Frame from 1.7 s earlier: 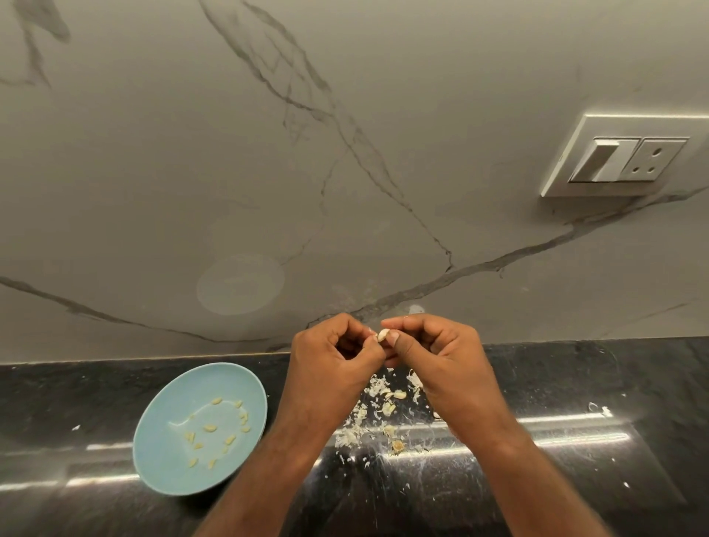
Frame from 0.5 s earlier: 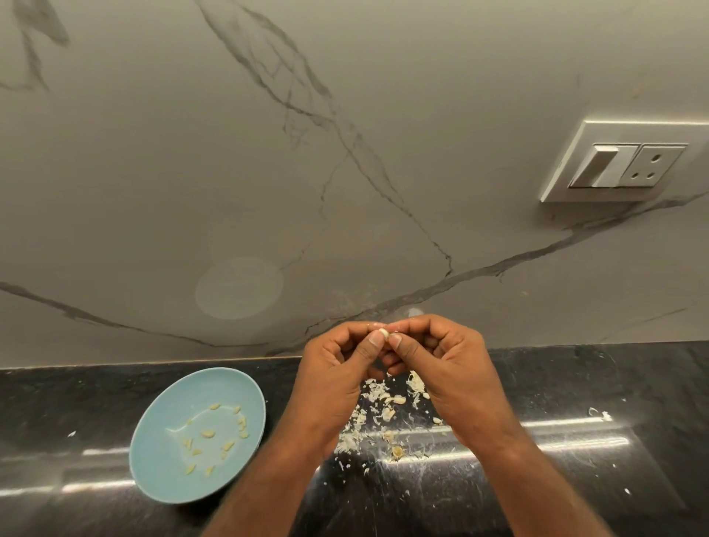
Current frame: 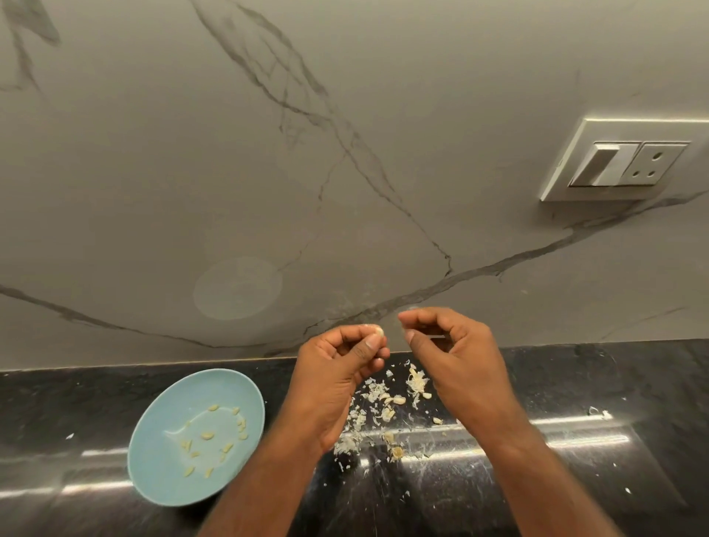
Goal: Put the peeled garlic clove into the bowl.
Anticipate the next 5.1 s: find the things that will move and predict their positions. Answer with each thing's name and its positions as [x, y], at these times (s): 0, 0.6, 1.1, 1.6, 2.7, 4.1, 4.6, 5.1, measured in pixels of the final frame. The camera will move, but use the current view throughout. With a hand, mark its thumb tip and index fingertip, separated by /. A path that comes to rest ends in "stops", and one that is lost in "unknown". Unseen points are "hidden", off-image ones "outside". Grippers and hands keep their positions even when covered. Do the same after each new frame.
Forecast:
left hand: [378, 341]/[380, 330] [382, 339]/[385, 331] [385, 342]/[386, 341] [381, 339]/[384, 340] [384, 342]/[387, 346] [383, 338]/[391, 336] [381, 337]/[387, 342] [383, 337]/[383, 345]
right hand: [403, 333]/[398, 316] [395, 339]/[389, 328] [394, 343]/[388, 332] [387, 350]/[382, 329] [382, 350]/[386, 320] stops

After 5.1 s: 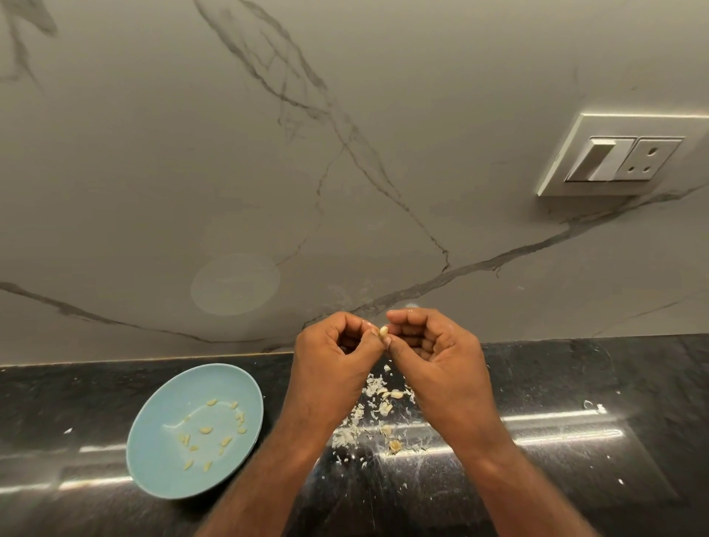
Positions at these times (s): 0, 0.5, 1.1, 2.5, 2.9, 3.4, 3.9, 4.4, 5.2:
pale garlic clove: [383, 332] [389, 326] [381, 325] [379, 328] [375, 328] [383, 331] [378, 326] [390, 320] [348, 350]
left hand: [381, 330]/[381, 338] [351, 307]/[371, 340] [379, 328]/[383, 322] [374, 325]/[379, 319] [371, 326]/[374, 319] [375, 331]/[378, 326] [372, 332]/[377, 324] [359, 327]/[366, 330] [341, 352]/[331, 334]
right hand: [382, 340]/[385, 316] [392, 332]/[388, 315] [385, 331]/[383, 322] [386, 325]/[381, 326] [390, 329]/[390, 305] [379, 339]/[377, 331] [380, 333]/[379, 321] [391, 329]/[389, 329] [352, 353]/[351, 350]

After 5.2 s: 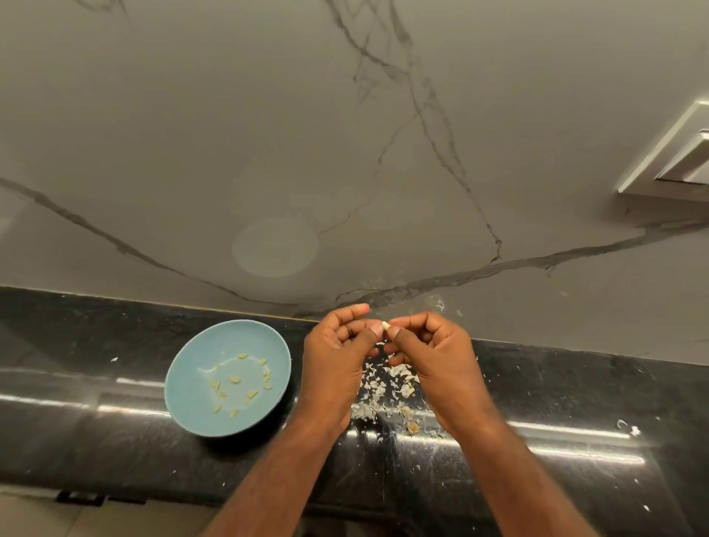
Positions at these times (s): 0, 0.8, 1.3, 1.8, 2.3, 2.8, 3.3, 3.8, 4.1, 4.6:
pale garlic clove: [385, 326] [393, 321] [314, 346] [336, 340] hidden hidden hidden hidden hidden hidden
left hand: [378, 327]/[370, 307] [372, 333]/[366, 317] [339, 379]/[350, 383] [348, 376]/[358, 384] [341, 386]/[344, 393] [357, 380]/[362, 377] [408, 405]/[394, 378] [397, 395]/[394, 396] [391, 395]/[395, 392] [412, 392]/[400, 389]
right hand: [390, 329]/[389, 326] [392, 330]/[386, 317] [311, 344]/[301, 346] [339, 336]/[336, 341] [255, 334]/[265, 346] [412, 358]/[411, 365] [409, 393]/[409, 385] [418, 390]/[415, 400] [427, 392]/[420, 393] [432, 396]/[424, 393]

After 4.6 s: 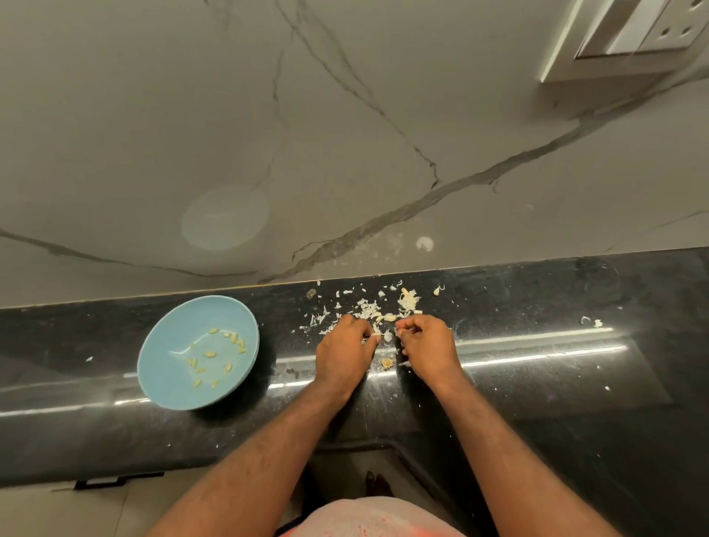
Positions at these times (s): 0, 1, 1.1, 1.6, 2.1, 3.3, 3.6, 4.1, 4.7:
small garlic clove: hidden [366, 323] [366, 322] [365, 316] [376, 298] [384, 290] [379, 291] [365, 306] [365, 331]
left hand: [381, 331]/[371, 331] [364, 323]/[366, 325] [363, 324]/[366, 325] [368, 318]/[366, 327] [373, 300]/[367, 308] [360, 293]/[370, 284] [377, 293]/[377, 288] [365, 311]/[371, 315] [366, 334]/[366, 342]
right hand: [402, 330]/[394, 330] [373, 316]/[367, 323] [372, 318]/[367, 324] [370, 320]/[363, 319] [375, 300]/[369, 298] [387, 289]/[378, 287] [382, 290]/[376, 293] [371, 312]/[369, 305] [366, 335]/[362, 329]

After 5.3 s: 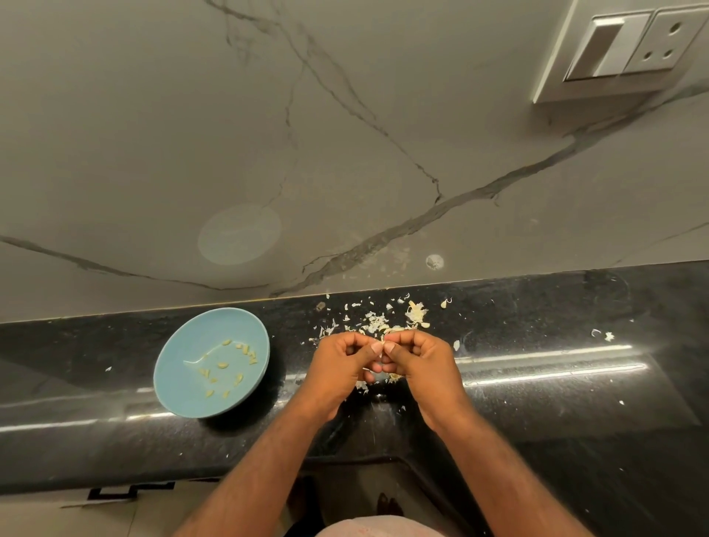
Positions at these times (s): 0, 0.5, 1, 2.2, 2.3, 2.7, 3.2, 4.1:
small garlic clove: [382, 343] [385, 331] [383, 344] [389, 320] [389, 321] [390, 316] [389, 309] [389, 303]
left hand: [379, 349]/[383, 350] [381, 334]/[387, 336] [379, 349]/[382, 351] [383, 319]/[385, 318] [386, 323]/[390, 321] [388, 317]/[394, 317] [384, 313]/[388, 312] [379, 307]/[385, 298]
right hand: [385, 346]/[383, 341] [391, 333]/[387, 327] [389, 346]/[381, 338] [394, 326]/[388, 320] [393, 325]/[385, 320] [390, 317]/[385, 313] [390, 311]/[386, 311] [382, 302]/[384, 307]

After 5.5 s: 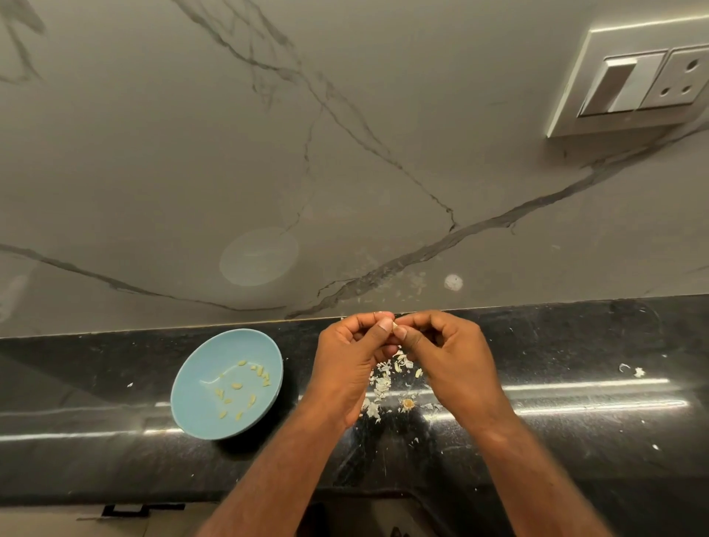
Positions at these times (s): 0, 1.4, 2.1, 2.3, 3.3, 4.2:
small garlic clove: [393, 326] [404, 322] [400, 320] [403, 321] [391, 321] [384, 311]
left hand: [391, 325]/[395, 317] [398, 326]/[402, 318] [395, 327]/[403, 311] [399, 329]/[406, 314] [387, 326]/[391, 314] [378, 311]/[388, 303]
right hand: [397, 328]/[393, 324] [402, 327]/[403, 328] [399, 323]/[397, 324] [398, 324]/[397, 327] [393, 326]/[392, 323] [402, 316]/[394, 306]

